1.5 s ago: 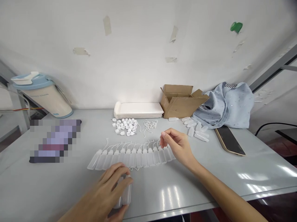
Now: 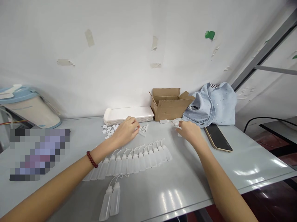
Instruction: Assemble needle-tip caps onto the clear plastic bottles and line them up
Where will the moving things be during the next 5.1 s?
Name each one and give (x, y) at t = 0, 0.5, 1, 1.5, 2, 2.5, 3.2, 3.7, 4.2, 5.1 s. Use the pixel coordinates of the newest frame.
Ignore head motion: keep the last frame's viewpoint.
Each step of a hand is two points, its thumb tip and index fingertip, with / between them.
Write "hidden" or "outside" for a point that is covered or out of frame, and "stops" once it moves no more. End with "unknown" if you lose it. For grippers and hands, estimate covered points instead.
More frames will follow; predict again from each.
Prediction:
clear plastic bottle: (180, 131) (175, 126) (139, 152) (139, 155) (137, 156) (138, 157) (136, 156) (137, 161) (130, 205) (123, 201)
white needle-tip cap: (141, 128) (123, 130) (129, 150) (132, 152) (131, 152) (133, 152) (134, 150) (137, 151) (131, 186) hidden
left hand: (138, 128)/(139, 130) (122, 130)/(121, 130) (129, 148)/(130, 151) (130, 150)/(131, 154) (129, 149)/(133, 153) (132, 152)/(134, 155) (133, 150)/(139, 154) (140, 166)/(140, 149) (128, 219)/(135, 192) (119, 207)/(128, 191)
right hand: (178, 129)/(179, 127) (170, 126)/(170, 120) (140, 157)/(134, 151) (138, 161)/(133, 151) (137, 161)/(131, 151) (137, 161)/(134, 153) (137, 161)/(132, 149) (136, 155)/(133, 150) (149, 139)/(147, 154) (145, 142)/(144, 158)

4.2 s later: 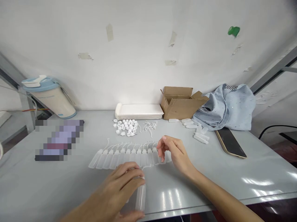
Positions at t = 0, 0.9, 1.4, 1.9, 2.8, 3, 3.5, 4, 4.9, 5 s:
clear plastic bottle: (141, 197) (132, 191) stops
clear plastic bottle: hidden hidden hidden hidden hidden (163, 133) (147, 146) (146, 146) (149, 151) (149, 151)
white needle-tip cap: (142, 179) hidden hidden (132, 177) stops
white needle-tip cap: hidden hidden hidden hidden (141, 134) (138, 140) (138, 145) (140, 142) (149, 142) (149, 142)
left hand: (139, 209)/(146, 185) (129, 197)/(138, 183) (129, 197)/(141, 179) (141, 130)/(147, 131) (141, 133)/(140, 136) (138, 138)/(136, 141) (137, 143)/(138, 145) (136, 145)/(139, 145) (142, 154)/(149, 145) (142, 155)/(149, 146)
right hand: (162, 136)/(159, 151) (158, 139)/(156, 154) (160, 137)/(158, 151) (169, 126)/(169, 135) unknown

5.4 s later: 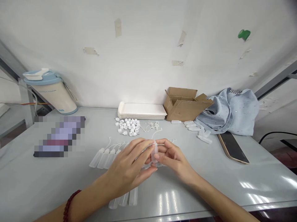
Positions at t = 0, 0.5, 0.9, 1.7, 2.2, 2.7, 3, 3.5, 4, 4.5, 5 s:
clear plastic bottle: (155, 155) (153, 165) (145, 202) (141, 193) stops
clear plastic bottle: (176, 122) (176, 122) (176, 122) (176, 122) (176, 122) (176, 122) (176, 122) (177, 124) (179, 126) (149, 153) (151, 154)
white needle-tip cap: (155, 144) (153, 153) hidden hidden (141, 178) stops
white needle-tip cap: hidden hidden hidden hidden hidden hidden (144, 126) (137, 129) (136, 139) (143, 148) (146, 150)
left hand: (153, 163)/(157, 148) (152, 171)/(158, 156) (142, 215)/(150, 191) (137, 201)/(146, 184) (142, 144)/(145, 140) (140, 126)/(139, 131) (141, 125)/(141, 130) (138, 130)/(137, 130) (138, 138)/(137, 139) (144, 145)/(144, 148) (146, 147)/(147, 150)
right hand: (155, 154)/(152, 146) (155, 158)/(152, 157) (166, 146)/(172, 163) (170, 145)/(166, 148) (177, 136)/(175, 139) (183, 124)/(178, 121) (183, 128)/(174, 121) (178, 129)/(173, 129) (177, 128)/(174, 123) (151, 159)/(147, 149) (152, 158)/(144, 150)

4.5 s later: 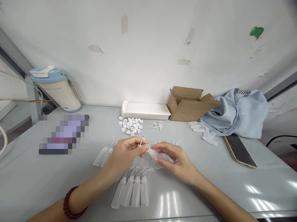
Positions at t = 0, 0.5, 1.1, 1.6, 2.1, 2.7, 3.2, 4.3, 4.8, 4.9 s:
clear plastic bottle: (154, 154) (156, 155) (156, 157) (157, 156) (160, 155) (159, 157) (159, 158) (156, 200) (154, 198) (154, 197)
white needle-tip cap: (148, 148) (150, 151) (152, 152) (154, 148) (157, 146) (155, 146) (157, 148) hidden hidden hidden
left hand: (149, 145)/(149, 148) (151, 147)/(152, 150) (154, 153)/(154, 154) (154, 154)/(153, 154) (153, 157)/(157, 149) (153, 159)/(156, 153) (156, 164)/(159, 149) (155, 210)/(155, 196) unknown
right hand: (155, 159)/(152, 149) (157, 159)/(149, 150) (157, 161)/(149, 151) (159, 157)/(155, 148) (164, 152)/(157, 146) (162, 153)/(156, 147) (161, 154)/(155, 147) (175, 134)/(172, 137) (174, 135)/(170, 139) (173, 136)/(170, 139)

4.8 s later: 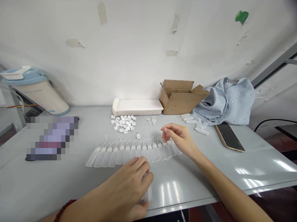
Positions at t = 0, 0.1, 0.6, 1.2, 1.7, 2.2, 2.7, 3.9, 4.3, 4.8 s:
clear plastic bottle: hidden hidden hidden hidden hidden (186, 117) (183, 119) (149, 147) stops
white needle-tip cap: hidden hidden hidden hidden (149, 121) (132, 132) (133, 136) (142, 145) (144, 144) (146, 141)
right hand: (165, 129)/(162, 133) (164, 130)/(162, 133) (165, 129)/(162, 132) (181, 118)/(178, 118) (187, 119)/(181, 117) (188, 119)/(184, 114) (185, 122)/(183, 117) (151, 152)/(146, 146) (151, 152)/(146, 144) (150, 152)/(146, 140)

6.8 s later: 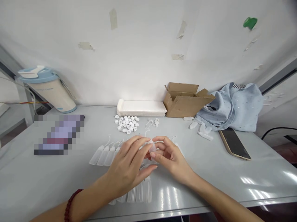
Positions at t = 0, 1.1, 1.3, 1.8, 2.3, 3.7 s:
clear plastic bottle: (152, 149) (158, 196) (158, 201) (156, 193) (154, 193) (155, 190)
white needle-tip cap: (151, 142) hidden hidden hidden hidden (154, 177)
left hand: (152, 162)/(153, 146) (159, 206)/(160, 189) (161, 213)/(162, 193) (159, 202)/(159, 188) (158, 202)/(158, 188) (148, 130)/(150, 130)
right hand: (152, 153)/(152, 143) (175, 130)/(173, 139) (175, 131)/(173, 139) (174, 131)/(172, 140) (174, 130)/(172, 141) (187, 123)/(183, 122)

